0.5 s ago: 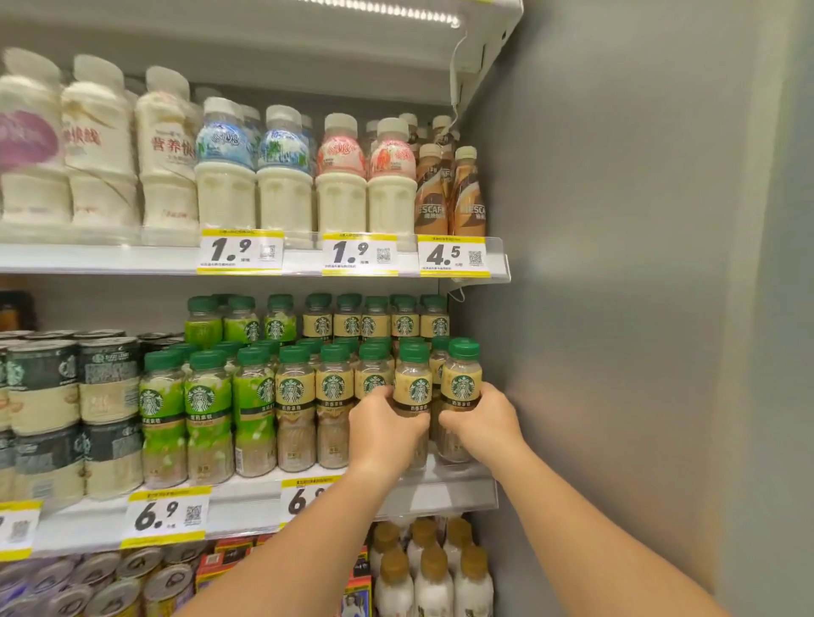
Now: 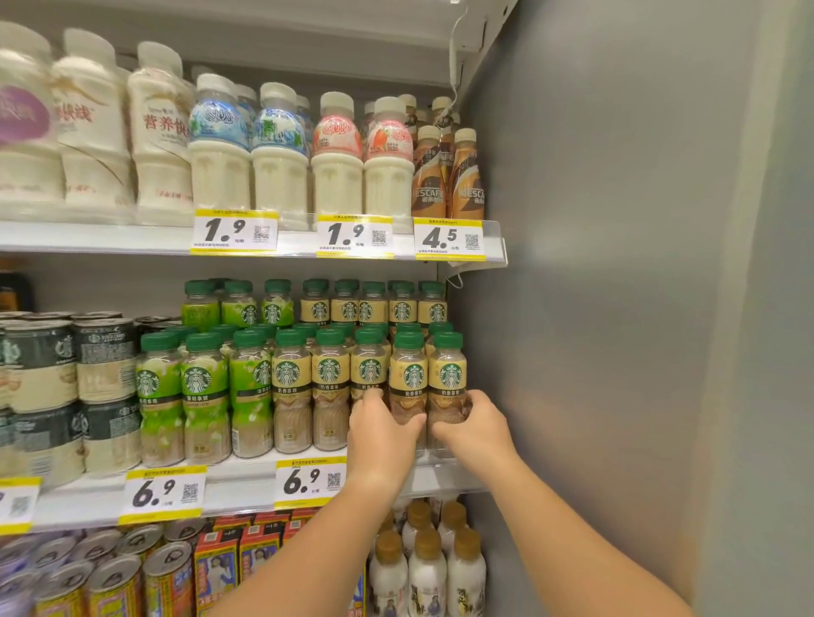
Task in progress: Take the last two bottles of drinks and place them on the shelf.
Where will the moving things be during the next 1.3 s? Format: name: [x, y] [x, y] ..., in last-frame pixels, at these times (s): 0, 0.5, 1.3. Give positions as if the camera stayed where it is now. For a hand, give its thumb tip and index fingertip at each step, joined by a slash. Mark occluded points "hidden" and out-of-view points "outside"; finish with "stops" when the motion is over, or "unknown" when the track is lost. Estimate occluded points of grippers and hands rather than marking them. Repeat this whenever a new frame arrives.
left hand: [421, 411]/[391, 401] [416, 422]/[393, 440] [412, 420]/[394, 414]

